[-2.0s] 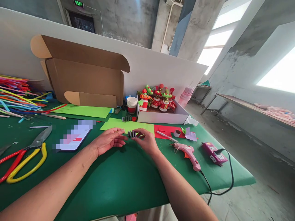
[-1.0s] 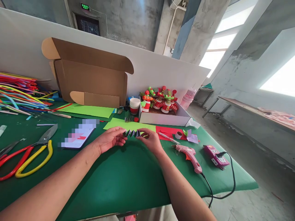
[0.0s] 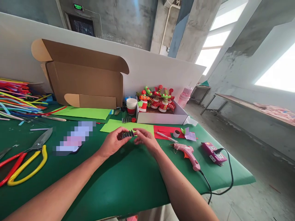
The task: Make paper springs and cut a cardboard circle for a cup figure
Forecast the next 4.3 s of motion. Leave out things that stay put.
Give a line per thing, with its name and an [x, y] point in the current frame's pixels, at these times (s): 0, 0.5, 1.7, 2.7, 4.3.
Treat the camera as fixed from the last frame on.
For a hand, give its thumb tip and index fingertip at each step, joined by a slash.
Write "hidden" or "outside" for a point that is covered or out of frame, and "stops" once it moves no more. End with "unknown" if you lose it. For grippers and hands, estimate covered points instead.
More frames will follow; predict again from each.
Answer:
dark folded paper spring: [128, 134] [128, 134] [132, 140] [131, 139] [131, 136]
right hand: [135, 131]/[132, 130] [131, 138]/[130, 132] [133, 137]/[133, 138] [134, 142]/[131, 141] [133, 137]/[133, 135]

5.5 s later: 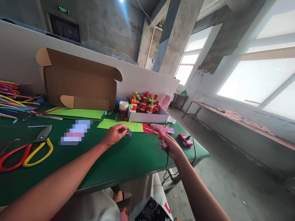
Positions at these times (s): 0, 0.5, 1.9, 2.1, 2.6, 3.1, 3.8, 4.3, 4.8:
pink hot glue gun: hidden [147, 130] [141, 130] [141, 130] [141, 130] [141, 130] [141, 130] [139, 130] [148, 133]

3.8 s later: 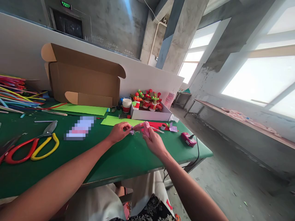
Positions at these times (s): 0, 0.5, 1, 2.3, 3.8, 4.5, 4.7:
pink hot glue gun: [144, 128] [143, 128] [151, 131] [170, 137] [171, 139] stops
right hand: [144, 136]/[143, 133] [143, 135]/[143, 134] [148, 133]/[149, 135] [169, 138]/[176, 142] [132, 132]/[132, 132] stops

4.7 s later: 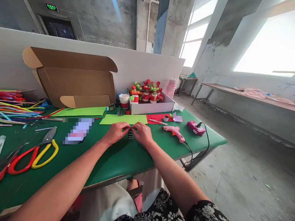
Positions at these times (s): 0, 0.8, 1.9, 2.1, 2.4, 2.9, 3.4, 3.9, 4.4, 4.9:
dark folded paper spring: [130, 133] [132, 125] [131, 128] [131, 129] [131, 130] stops
left hand: [130, 128]/[131, 130] [126, 122]/[128, 121] [129, 125]/[130, 125] [128, 125]/[129, 126] [129, 126]/[129, 128] [131, 128]/[130, 130] [129, 125]/[128, 127] [132, 126]/[130, 128] stops

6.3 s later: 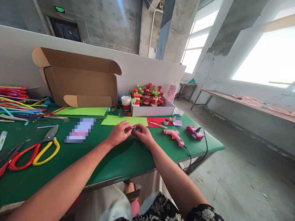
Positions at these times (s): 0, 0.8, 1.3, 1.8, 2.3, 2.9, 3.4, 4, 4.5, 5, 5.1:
pink hot glue gun: [174, 135] [174, 135] [174, 135] [175, 130] [157, 129] [148, 128] stops
right hand: [131, 130]/[133, 128] [136, 130]/[138, 127] [182, 136]/[181, 137] [176, 137]/[178, 135] [157, 134]/[156, 135] [147, 135]/[148, 137] stops

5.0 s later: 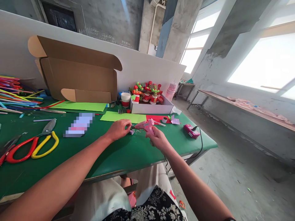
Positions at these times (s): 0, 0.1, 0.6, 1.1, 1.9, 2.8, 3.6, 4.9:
pink hot glue gun: [147, 126] [148, 126] [152, 126] [170, 130] [174, 133] stops
left hand: [130, 127]/[130, 128] [131, 127]/[130, 128] [130, 124]/[129, 126] [131, 124]/[129, 125] [129, 121]/[129, 123] [130, 123]/[129, 125] [133, 125]/[136, 126] [133, 124]/[134, 127]
right hand: [146, 133]/[148, 135] [146, 133]/[149, 134] [149, 131]/[151, 133] [166, 133]/[168, 134] [138, 116]/[135, 121] [133, 125]/[130, 126] [133, 124]/[132, 127] [134, 121]/[131, 126]

